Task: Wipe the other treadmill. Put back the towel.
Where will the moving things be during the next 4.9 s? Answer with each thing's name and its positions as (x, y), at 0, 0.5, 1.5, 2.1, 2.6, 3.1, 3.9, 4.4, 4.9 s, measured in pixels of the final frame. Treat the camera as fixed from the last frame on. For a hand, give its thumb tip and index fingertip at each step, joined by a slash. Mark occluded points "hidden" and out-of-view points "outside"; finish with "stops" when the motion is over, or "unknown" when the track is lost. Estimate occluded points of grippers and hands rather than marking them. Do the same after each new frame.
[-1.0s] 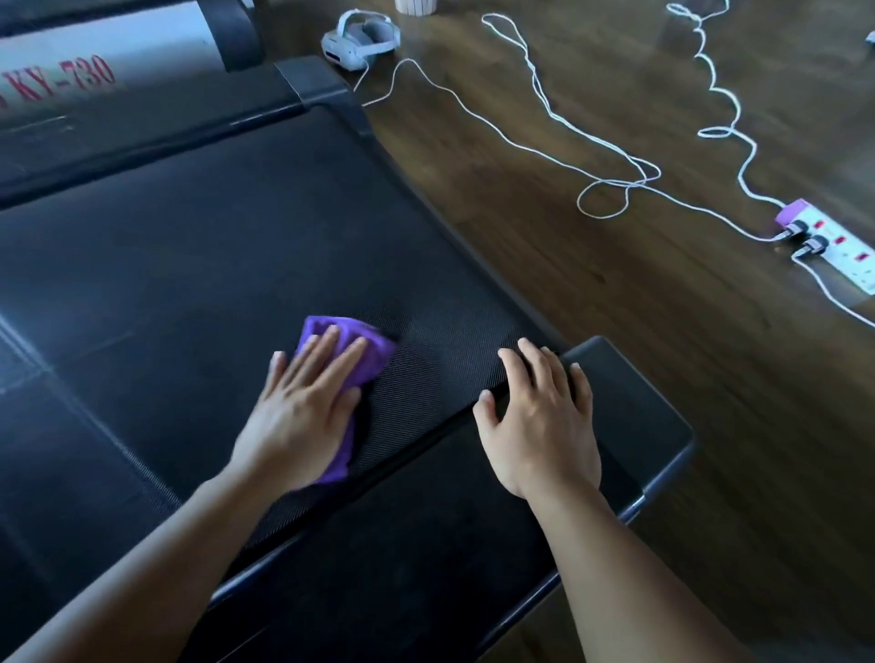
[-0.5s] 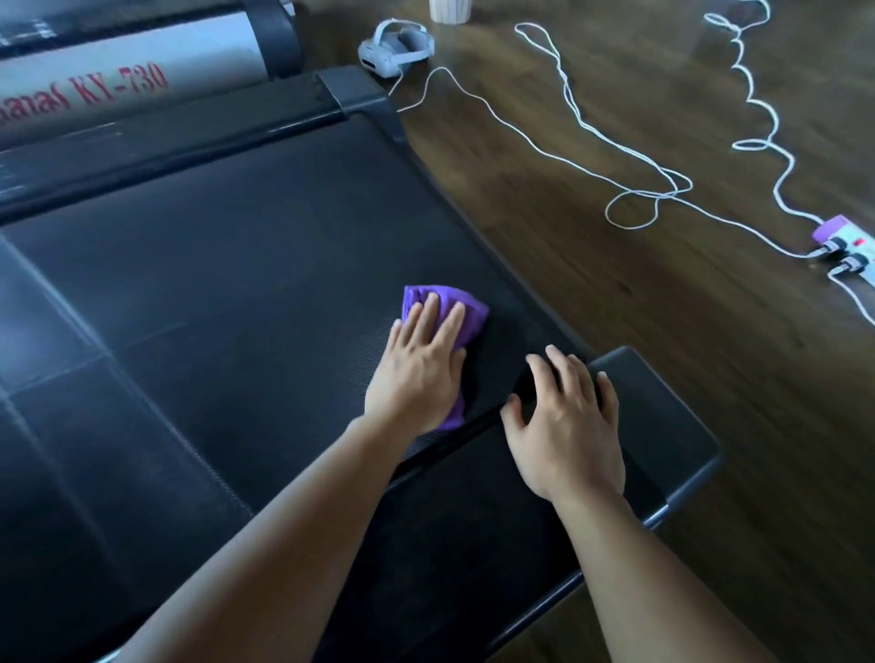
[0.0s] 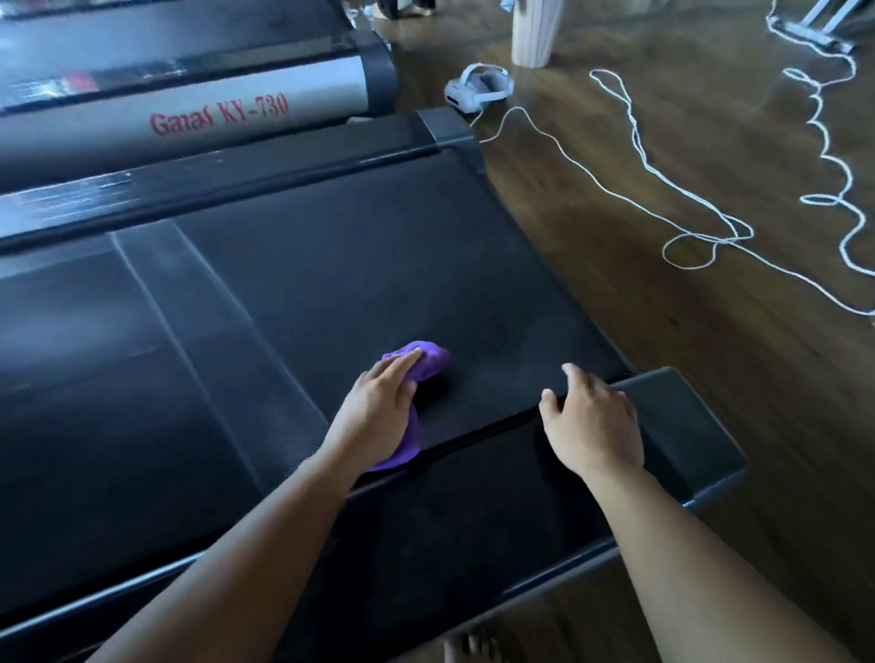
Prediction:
purple towel: (410, 390) (164, 472) outside (32, 229) hidden hidden hidden hidden hidden
left hand: (406, 381)/(418, 348) (141, 451)/(162, 399) outside (11, 177)/(72, 144) unknown
right hand: (550, 390)/(569, 366) (315, 438)/(335, 448) (18, 519)/(73, 516) (196, 187)/(244, 218) unknown

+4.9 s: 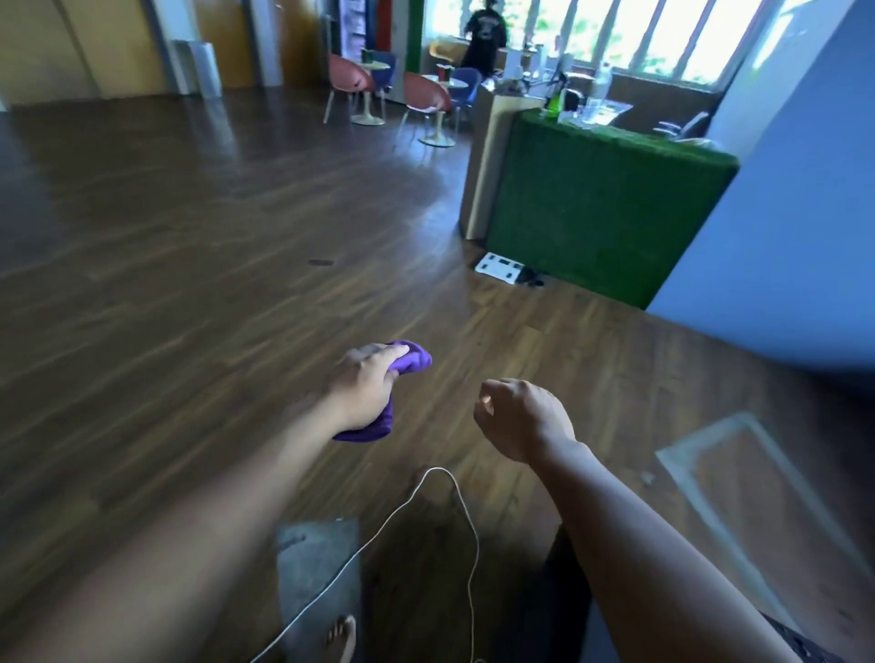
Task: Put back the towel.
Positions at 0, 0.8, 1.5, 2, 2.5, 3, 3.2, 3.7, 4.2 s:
purple towel: (390, 384) (509, 261) (594, 216) (629, 187) (663, 171) (672, 155) (669, 150) (679, 139) (699, 136)
left hand: (390, 371)/(404, 349) (512, 249)/(524, 243) (598, 205)/(606, 202) (633, 179)/(640, 177) (668, 163)/(674, 161) (675, 148)/(679, 145) (671, 143)/(676, 141) (684, 132)/(690, 131) (703, 130)/(709, 129)
right hand: (481, 397)/(486, 406) (562, 282)/(565, 292) (641, 226)/(644, 236) (671, 193)/(672, 201) (701, 179)/(701, 187) (708, 161)/(706, 168) (703, 155)/(701, 161) (708, 144)/(707, 149) (722, 143)/(720, 148)

